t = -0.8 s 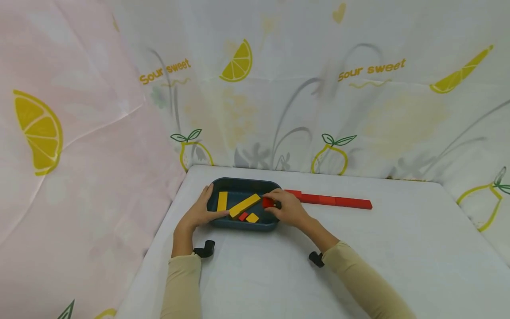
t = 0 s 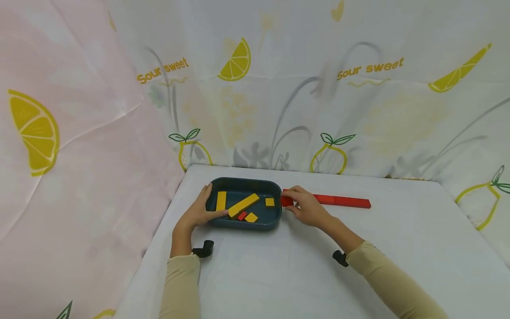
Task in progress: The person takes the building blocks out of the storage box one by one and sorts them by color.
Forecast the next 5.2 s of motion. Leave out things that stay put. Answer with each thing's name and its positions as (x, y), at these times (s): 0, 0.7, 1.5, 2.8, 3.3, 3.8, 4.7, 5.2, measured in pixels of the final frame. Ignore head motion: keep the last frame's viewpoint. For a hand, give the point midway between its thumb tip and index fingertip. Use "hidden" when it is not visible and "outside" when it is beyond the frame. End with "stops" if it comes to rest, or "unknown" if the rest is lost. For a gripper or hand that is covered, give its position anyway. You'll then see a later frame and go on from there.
small red block: (287, 201) (328, 198) (360, 198) (376, 202) stops
right hand: (279, 203) (321, 200) (353, 200) (371, 205) stops

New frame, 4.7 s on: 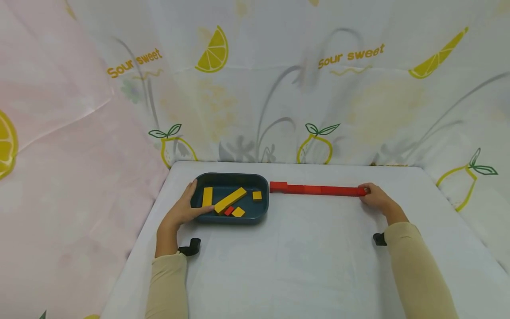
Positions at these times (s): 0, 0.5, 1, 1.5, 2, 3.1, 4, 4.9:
small red block: (229, 211) (229, 211) (229, 211) (229, 211) (229, 211) (229, 211) (229, 211) (231, 194)
right hand: (358, 193) (357, 193) (357, 193) (359, 191) (346, 168) (221, 203) (221, 215) (220, 197)

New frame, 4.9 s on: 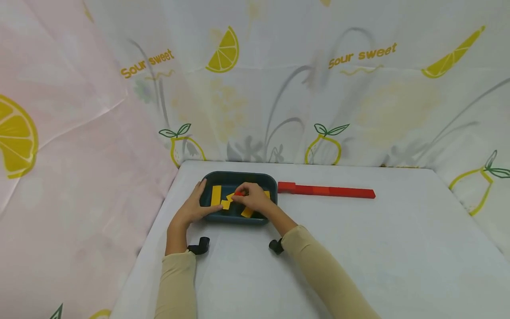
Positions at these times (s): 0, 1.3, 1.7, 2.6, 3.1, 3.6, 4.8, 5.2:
small red block: (239, 193) (238, 192) (254, 185) (357, 181) (381, 189) (381, 192) stops
right hand: (229, 196) (227, 194) (245, 189) (354, 185) (377, 193) (380, 194) (375, 197) (374, 197)

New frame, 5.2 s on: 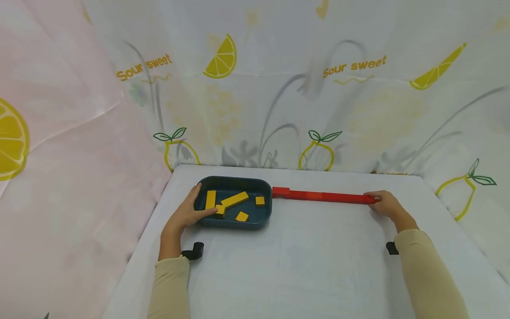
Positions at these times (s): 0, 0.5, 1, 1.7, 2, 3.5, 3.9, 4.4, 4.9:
right hand: (365, 201) (365, 201) (367, 199) (347, 179) (288, 182) (224, 206) (224, 207) (224, 204) (221, 201)

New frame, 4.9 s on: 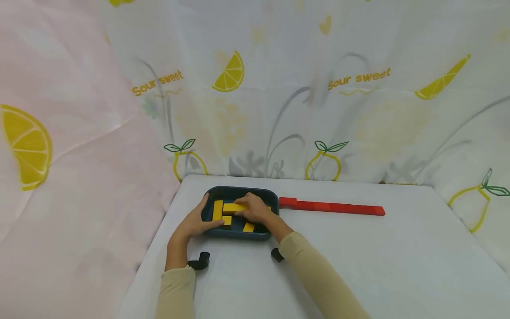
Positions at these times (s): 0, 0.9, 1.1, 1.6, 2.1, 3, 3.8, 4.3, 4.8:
long yellow block: (237, 207) (275, 194) (287, 202) (292, 219) stops
right hand: (229, 210) (266, 197) (278, 203) (285, 220) stops

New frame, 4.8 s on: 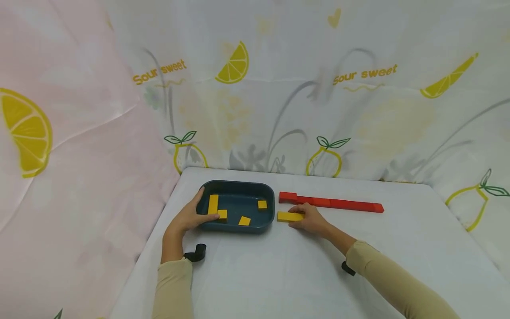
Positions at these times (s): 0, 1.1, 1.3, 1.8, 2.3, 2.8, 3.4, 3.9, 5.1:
long yellow block: (213, 205) (213, 205) (213, 205) (213, 205) (213, 205) (212, 205) (213, 206) (217, 200) (231, 196)
right hand: (284, 218) (298, 221) (299, 219) (248, 202) (211, 204) (204, 204) (204, 205) (212, 201) (226, 199)

